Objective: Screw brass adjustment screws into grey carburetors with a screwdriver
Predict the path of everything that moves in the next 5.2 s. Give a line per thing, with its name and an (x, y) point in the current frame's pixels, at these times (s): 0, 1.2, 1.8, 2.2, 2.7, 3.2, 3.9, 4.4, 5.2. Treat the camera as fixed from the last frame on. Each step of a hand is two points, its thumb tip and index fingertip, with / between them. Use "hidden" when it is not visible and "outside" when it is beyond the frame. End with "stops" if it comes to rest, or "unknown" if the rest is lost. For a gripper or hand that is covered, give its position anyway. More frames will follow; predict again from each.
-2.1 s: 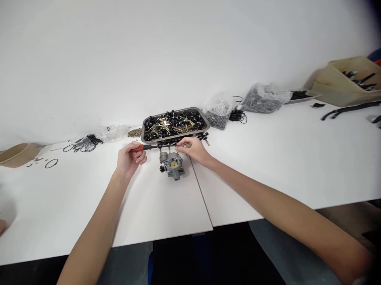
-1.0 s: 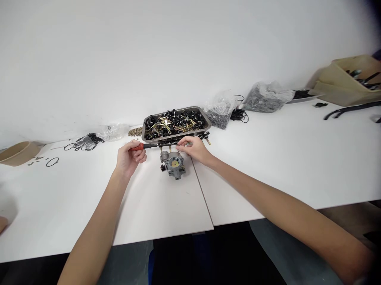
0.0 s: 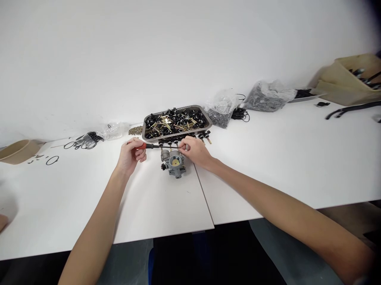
red-handled screwdriver: (146, 146) (133, 139) (121, 140) (122, 141) (117, 143) (112, 144) (112, 142) (115, 117) (158, 140)
grey carburetor: (174, 163) (174, 163) (174, 164) (174, 177) (173, 188) (174, 188) (173, 188) (174, 186) (178, 186)
small brass screw: (180, 148) hidden (157, 144) (157, 147) (153, 148) (150, 148) (153, 154) hidden hidden
left hand: (145, 144)/(138, 147) (133, 137)/(134, 137) (118, 138)/(119, 140) (119, 139)/(120, 140) (113, 141)/(112, 144) (108, 141)/(108, 144) (106, 136)/(110, 140) (104, 105)/(113, 107) (149, 142)/(153, 137)
right hand: (181, 149)/(182, 151) (183, 144)/(178, 144) (171, 174)/(162, 151) (172, 191)/(157, 170) (172, 202)/(157, 191) (172, 204)/(160, 192) (173, 206)/(160, 192) (175, 207)/(162, 190) (179, 204)/(166, 188)

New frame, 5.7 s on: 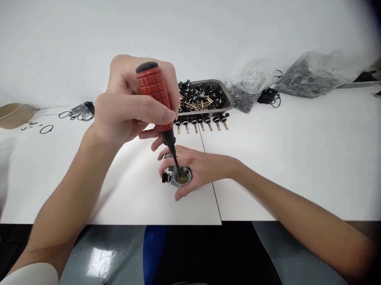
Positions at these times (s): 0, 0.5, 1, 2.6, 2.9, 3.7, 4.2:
red-handled screwdriver: (161, 111) (164, 113) (183, 115) hidden hidden hidden hidden
left hand: (168, 106)/(165, 115) (180, 104)/(178, 122) unknown
right hand: (177, 200)/(163, 178) (177, 200)/(163, 178) (177, 201)/(162, 176) (179, 199)/(164, 176) (180, 201)/(165, 176) (186, 172)/(166, 160) (183, 172)/(165, 161)

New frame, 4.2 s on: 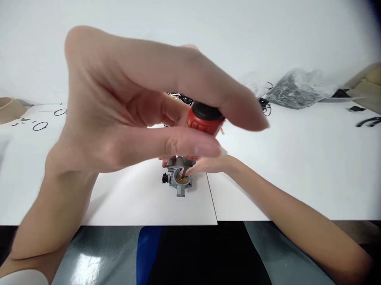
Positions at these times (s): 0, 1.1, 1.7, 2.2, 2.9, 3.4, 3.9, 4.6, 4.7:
red-handled screwdriver: hidden hidden hidden (195, 122) (195, 123) (192, 129) hidden hidden hidden

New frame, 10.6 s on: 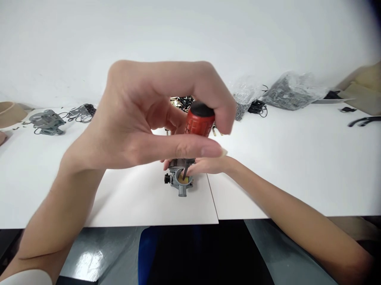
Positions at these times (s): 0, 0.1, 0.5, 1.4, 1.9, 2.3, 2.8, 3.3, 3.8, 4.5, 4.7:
red-handled screwdriver: (198, 127) (196, 129) (197, 131) (186, 136) (189, 132) (192, 131) (196, 134) (191, 127) (192, 130) (196, 131) (198, 130)

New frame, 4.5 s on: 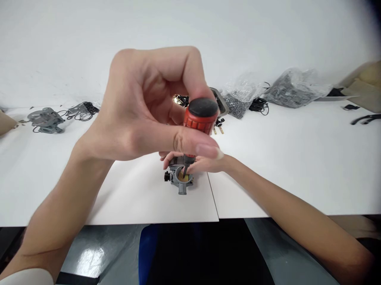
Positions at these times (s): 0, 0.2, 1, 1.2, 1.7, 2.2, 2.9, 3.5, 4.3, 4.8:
red-handled screwdriver: (199, 125) (200, 124) (202, 123) (202, 122) (197, 121) (193, 128) (194, 128) (198, 123) (207, 130) (202, 126)
left hand: (219, 153)/(196, 118) (221, 151)/(204, 118) unknown

